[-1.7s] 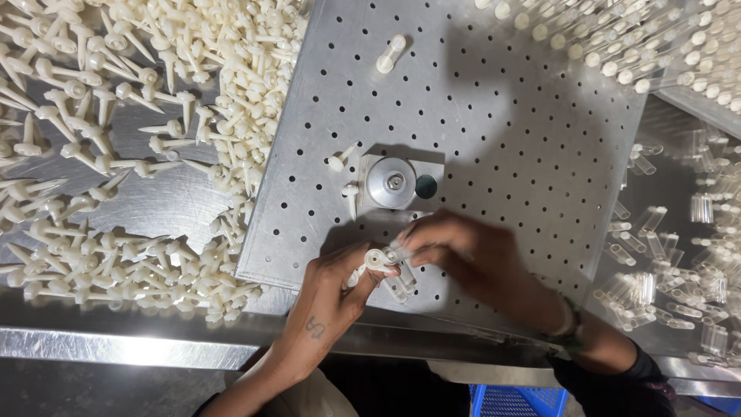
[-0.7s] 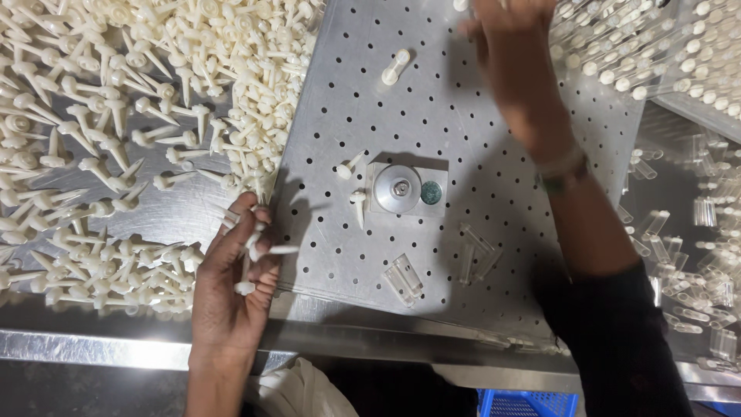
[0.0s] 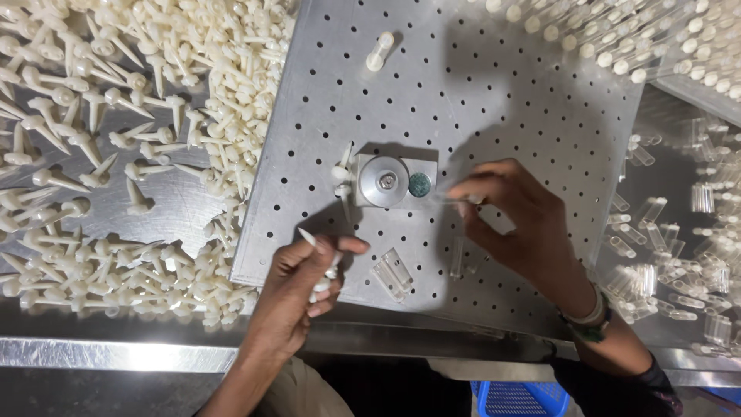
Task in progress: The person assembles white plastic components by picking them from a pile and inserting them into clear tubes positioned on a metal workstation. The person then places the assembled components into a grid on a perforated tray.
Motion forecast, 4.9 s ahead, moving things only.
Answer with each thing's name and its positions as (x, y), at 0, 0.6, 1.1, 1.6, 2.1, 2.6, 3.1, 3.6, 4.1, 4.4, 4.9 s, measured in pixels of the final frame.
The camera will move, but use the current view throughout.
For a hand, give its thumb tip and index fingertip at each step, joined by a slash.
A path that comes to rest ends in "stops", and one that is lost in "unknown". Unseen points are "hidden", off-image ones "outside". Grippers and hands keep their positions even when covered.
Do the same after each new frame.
handful of white plastic spikes: (323, 273) (345, 286) (353, 281) (319, 250) (314, 264) (307, 262) (354, 285) (360, 281) (354, 274) (299, 251) hidden
clear plastic tube: (452, 198) (425, 190) (387, 241) hidden hidden hidden hidden hidden hidden hidden hidden
white plastic spike: (315, 244) (371, 244) (380, 246) hidden hidden hidden hidden hidden hidden hidden hidden
clear plastic tube: (397, 268) (397, 268) (397, 268) (397, 268) (397, 268) (411, 238) (451, 200) (418, 188) (384, 232) outside hidden
clear plastic tube: (388, 280) (388, 280) (388, 280) (388, 280) (388, 280) (424, 231) hidden hidden hidden (485, 212) (485, 212)
white plastic spike: hidden hidden hidden (333, 240) (335, 233) (323, 220) (377, 244) (389, 251) (380, 244) outside hidden
left hand: (317, 241)/(352, 253) (357, 244)/(382, 241) (373, 248)/(384, 249) (320, 230)/(340, 229) (313, 226)/(343, 230) (310, 239)/(321, 200) (360, 242)/(386, 239) (381, 265)/(394, 259) (366, 261)/(376, 247) (303, 225)/(322, 220) (198, 117)/(142, 75)
right hand: (461, 203)/(462, 178) (430, 207)/(435, 188) (413, 227)/(408, 222) unknown

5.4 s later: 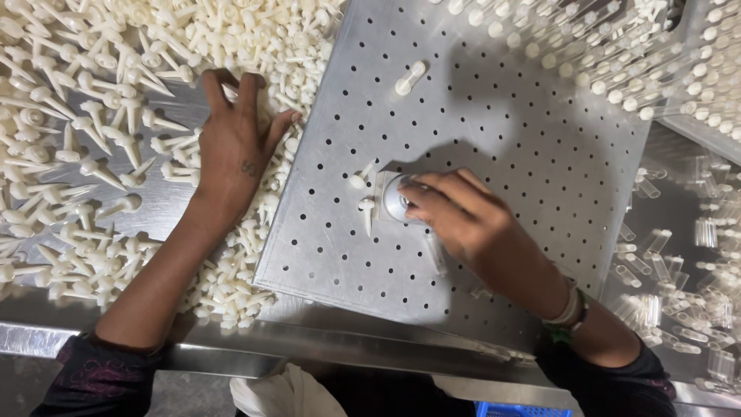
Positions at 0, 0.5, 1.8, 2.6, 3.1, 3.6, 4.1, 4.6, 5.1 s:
handful of white plastic spikes: (235, 98) (232, 111) (233, 134) (273, 179) (356, 249) (368, 274) (368, 268) (290, 200) (310, 215)
clear plastic tube: hidden hidden hidden (497, 191) (478, 228) (439, 220) (416, 244) outside hidden
white plastic spike: hidden hidden hidden hidden (377, 224) (406, 263) (407, 253) outside hidden
clear plastic tube: hidden hidden hidden hidden (522, 116) (522, 116) (522, 116) (515, 108) (508, 101)
left hand: (296, 114)/(258, 79) (229, 80)/(247, 78) (224, 101)/(234, 80) (270, 144)/(296, 131) (373, 229)/(387, 199) (397, 276)/(407, 264) (375, 279)/(405, 250) (306, 179)/(314, 162) (321, 189)/(335, 178)
right hand: (419, 212)/(409, 195) (442, 206)/(419, 197) (608, 253)/(628, 231) (495, 208)/(503, 179) (470, 238)/(472, 216) (440, 238)/(441, 210) (423, 256)/(425, 242) outside (503, 100)/(498, 73)

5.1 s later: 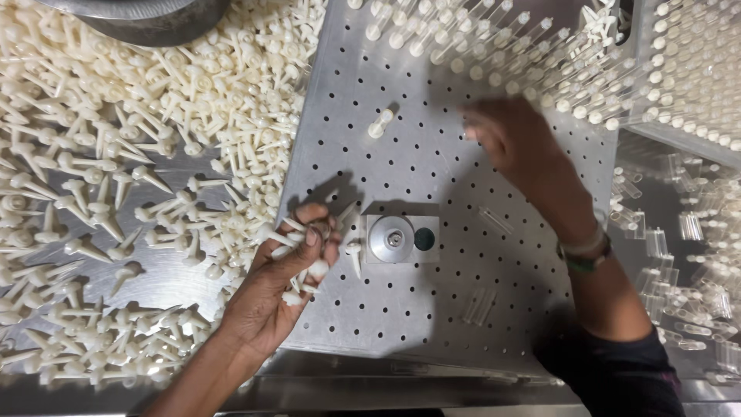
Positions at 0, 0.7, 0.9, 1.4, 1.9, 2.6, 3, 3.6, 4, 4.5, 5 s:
handful of white plastic spikes: (299, 257) (347, 288) (345, 289) (322, 277) (275, 257) hidden hidden hidden hidden hidden hidden
handful of white plastic spikes: hidden hidden hidden hidden hidden hidden hidden (231, 181) (199, 211) (206, 227) (213, 258)
clear plastic tube: (472, 131) (429, 244) (427, 245) (379, 254) (352, 11) hidden hidden hidden hidden hidden hidden
white plastic spike: hidden (385, 277) (390, 284) (372, 260) (345, 19) hidden hidden hidden hidden hidden hidden
bunch of clear plastic tubes: hidden hidden hidden hidden hidden hidden (633, 230) (619, 221) (652, 242) (527, 225) (494, 224)
left hand: (306, 232)/(320, 217) (381, 285)/(380, 271) (381, 287)/(382, 282) (358, 274)/(363, 265) (276, 220)/(301, 223) (253, 189)/(229, 167) (264, 176)/(217, 130) (244, 175)/(234, 158) (165, 166)/(206, 154) (196, 190)/(217, 180) (182, 213)/(194, 201)
right hand: (469, 128)/(461, 105) (439, 272)/(427, 241) (431, 270)/(432, 247) (405, 238)/(390, 234) (365, 16)/(355, 14) (630, 315)/(666, 293) (576, 286)/(618, 252) (591, 224)/(606, 208) (632, 237)/(638, 229) (526, 242)/(522, 222) (493, 231)/(491, 210)

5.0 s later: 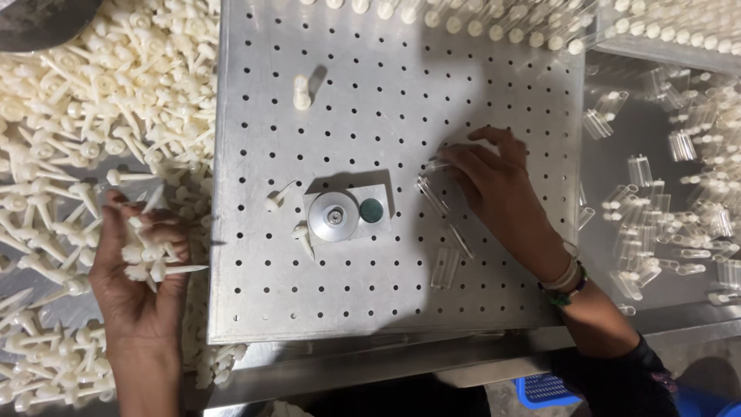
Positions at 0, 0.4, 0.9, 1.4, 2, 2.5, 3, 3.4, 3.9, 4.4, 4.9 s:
handful of white plastic spikes: (150, 255) (242, 277) (332, 293) (337, 291) (152, 281) (158, 271) (169, 282) (289, 301) (326, 304) (260, 321) (210, 279)
clear plastic tube: hidden (421, 203) (375, 211) (358, 269) (570, 56) (551, 49) hidden hidden hidden hidden hidden
white plastic spike: hidden hidden (353, 275) (353, 278) (555, 58) (531, 56) (525, 56) hidden hidden hidden hidden
clear plastic tube: hidden hidden hidden hidden hidden hidden (540, 98) (386, 214) (358, 272) (453, 124) (530, 34)
white plastic spike: hidden hidden hidden hidden hidden hidden hidden (303, 257) (355, 281) (431, 127) (514, 40)
left hand: (100, 214)/(114, 199) (224, 234)/(257, 209) (347, 295)/(352, 269) (337, 302)/(349, 273) (126, 233)/(133, 225) (134, 234)/(141, 225) (113, 230)/(157, 205) (295, 260)/(315, 251) (345, 295)/(357, 277) (276, 262)/(289, 250) (186, 232)/(204, 205)
right hand: (451, 175)/(444, 153) (415, 207)/(419, 181) (386, 239)/(377, 213) (367, 282)/(361, 272) (560, 56)/(566, 52) (545, 44)/(541, 43) (539, 93)/(534, 79) (402, 234)/(394, 216) (376, 280)/(369, 264) (456, 144)/(454, 131) (508, 46)/(515, 32)

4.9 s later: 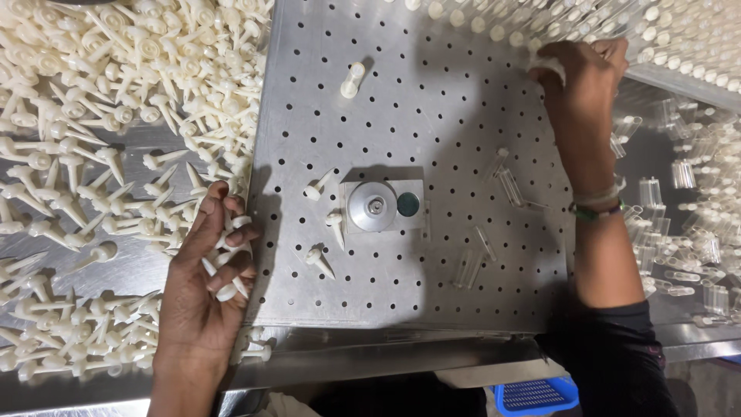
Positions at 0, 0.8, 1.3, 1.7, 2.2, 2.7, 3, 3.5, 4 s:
handful of white plastic spikes: (228, 261) (329, 284) (308, 284) (289, 284) (214, 257) (260, 260) (324, 282) (343, 290) (342, 303)
clear plastic tube: (509, 185) (411, 206) (378, 260) (465, 152) (528, 55) hidden hidden hidden hidden
white plastic spike: hidden (353, 264) (370, 267) (444, 154) (513, 59) hidden hidden hidden hidden
clear plastic tube: (496, 164) (496, 164) (496, 164) (496, 164) (496, 164) (483, 173) (399, 204) (362, 263) (363, 273)
white plastic spike: hidden hidden hidden hidden hidden hidden (344, 257) (366, 272) (366, 279)
left hand: (212, 209)/(227, 185) (352, 280)/(357, 267) (346, 290)/(370, 267) (289, 237)/(314, 246) (208, 216)/(217, 188) (267, 229)/(297, 221) (346, 271)/(359, 241) (366, 292)/(371, 274) (349, 310)/(370, 286)
right hand: (531, 68)/(541, 57) (422, 229)/(423, 210) (392, 269)/(391, 259) (465, 166)/(462, 159) (521, 70)/(520, 52) (481, 188)/(482, 167) (416, 236)/(411, 212) (389, 272)/(385, 254) (393, 281)/(386, 280)

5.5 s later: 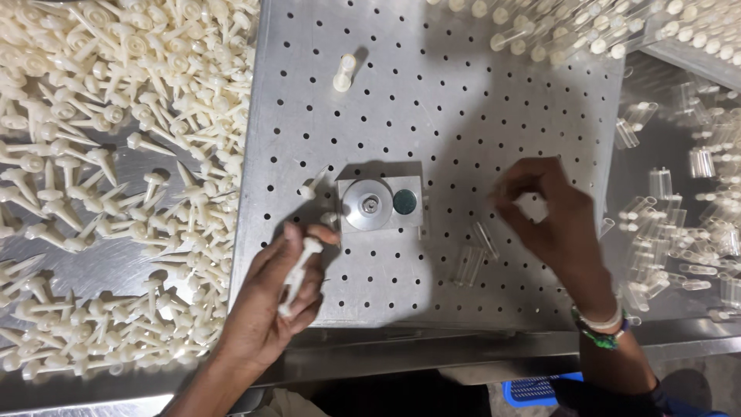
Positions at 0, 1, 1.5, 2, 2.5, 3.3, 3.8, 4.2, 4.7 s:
handful of white plastic spikes: (295, 278) (273, 271) (261, 267) (262, 274) (313, 305) hidden hidden hidden hidden
clear plastic tube: (500, 195) (376, 265) (515, 49) hidden hidden hidden hidden hidden hidden
white plastic spike: (311, 246) (371, 272) (497, 51) hidden hidden hidden hidden hidden hidden
clear plastic tube: (486, 240) (486, 240) (486, 240) (486, 240) (451, 210) (367, 259) (492, 67) (467, 17) hidden
white plastic spike: hidden hidden hidden (270, 218) (328, 251) (362, 264) (471, 68) (452, 19) (453, 31)
left hand: (294, 233)/(334, 245) (349, 290)/(367, 269) (263, 239)/(269, 206) (265, 231)/(285, 204) (331, 257)/(354, 236) (345, 285)/(369, 259) (208, 228)/(201, 200) (208, 229)/(197, 180) (184, 194)/(174, 185)
right hand: (496, 199)/(509, 176) (389, 272)/(383, 262) (515, 53)/(512, 50) (477, 183)/(478, 151) (449, 214)/(457, 193) (389, 274)/(377, 269) (484, 72)/(479, 73) (466, 48)/(457, 38) (494, 295)/(462, 282)

